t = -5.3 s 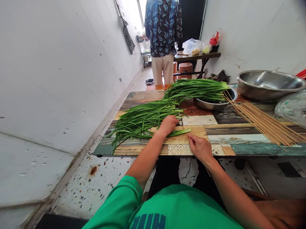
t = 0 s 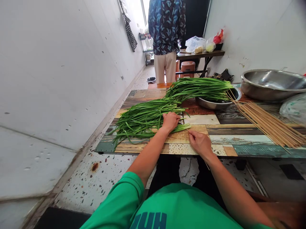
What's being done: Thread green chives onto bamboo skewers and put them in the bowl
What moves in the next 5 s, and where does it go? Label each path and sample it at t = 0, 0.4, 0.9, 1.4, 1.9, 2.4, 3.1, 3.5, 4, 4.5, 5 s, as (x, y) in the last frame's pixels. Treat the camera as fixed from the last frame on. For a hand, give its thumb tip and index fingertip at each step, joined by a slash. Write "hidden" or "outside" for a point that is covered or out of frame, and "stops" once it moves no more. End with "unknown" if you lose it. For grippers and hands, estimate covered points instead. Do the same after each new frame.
bamboo skewer: (195, 145) (195, 145) (195, 144) (192, 139) (194, 142) stops

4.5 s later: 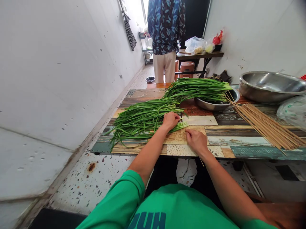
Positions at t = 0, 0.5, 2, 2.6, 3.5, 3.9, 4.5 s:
left hand: (178, 120)/(180, 119) (173, 117)/(174, 118) (179, 118)/(179, 118) (176, 118)/(177, 119) (177, 118)/(178, 120) (178, 120)/(180, 123) (172, 116)/(173, 115)

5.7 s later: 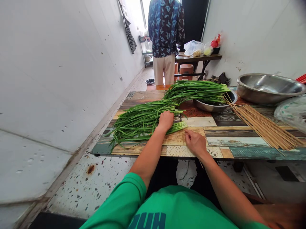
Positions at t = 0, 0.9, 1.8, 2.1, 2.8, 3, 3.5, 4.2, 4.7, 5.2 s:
left hand: (173, 117)/(173, 119) (175, 118)/(176, 119) (176, 118)/(177, 120) (176, 118)/(177, 119) (177, 122)/(181, 123) (175, 117)/(177, 117) (171, 115)/(172, 114) (176, 119)/(177, 118) stops

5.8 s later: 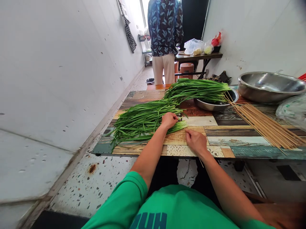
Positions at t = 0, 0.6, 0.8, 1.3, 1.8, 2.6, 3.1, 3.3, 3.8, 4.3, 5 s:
left hand: (177, 121)/(178, 120) (177, 121)/(178, 119) (177, 121)/(178, 119) (176, 119)/(177, 118) (175, 119)/(177, 118) (176, 120)/(178, 119) (174, 117)/(177, 117) (171, 115)/(171, 113) (175, 118)/(177, 117) (176, 118)/(178, 119) (176, 120)/(178, 119)

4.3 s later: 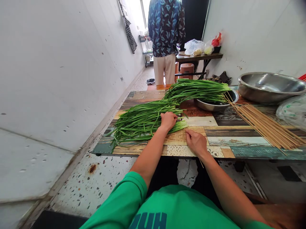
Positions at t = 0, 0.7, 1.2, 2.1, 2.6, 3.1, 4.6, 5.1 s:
left hand: (176, 119)/(178, 119) (177, 120)/(178, 119) (176, 120)/(178, 119) (176, 120)/(178, 119) (176, 121)/(178, 120) (177, 119)/(178, 119) (181, 122)/(180, 122) (182, 123)/(182, 123)
right hand: (188, 134)/(185, 131) (188, 134)/(185, 131) (188, 134)/(185, 131) (188, 134)/(185, 132) (188, 133)/(185, 131) (188, 134)/(185, 131) (188, 136)/(188, 137) (187, 133)/(187, 136)

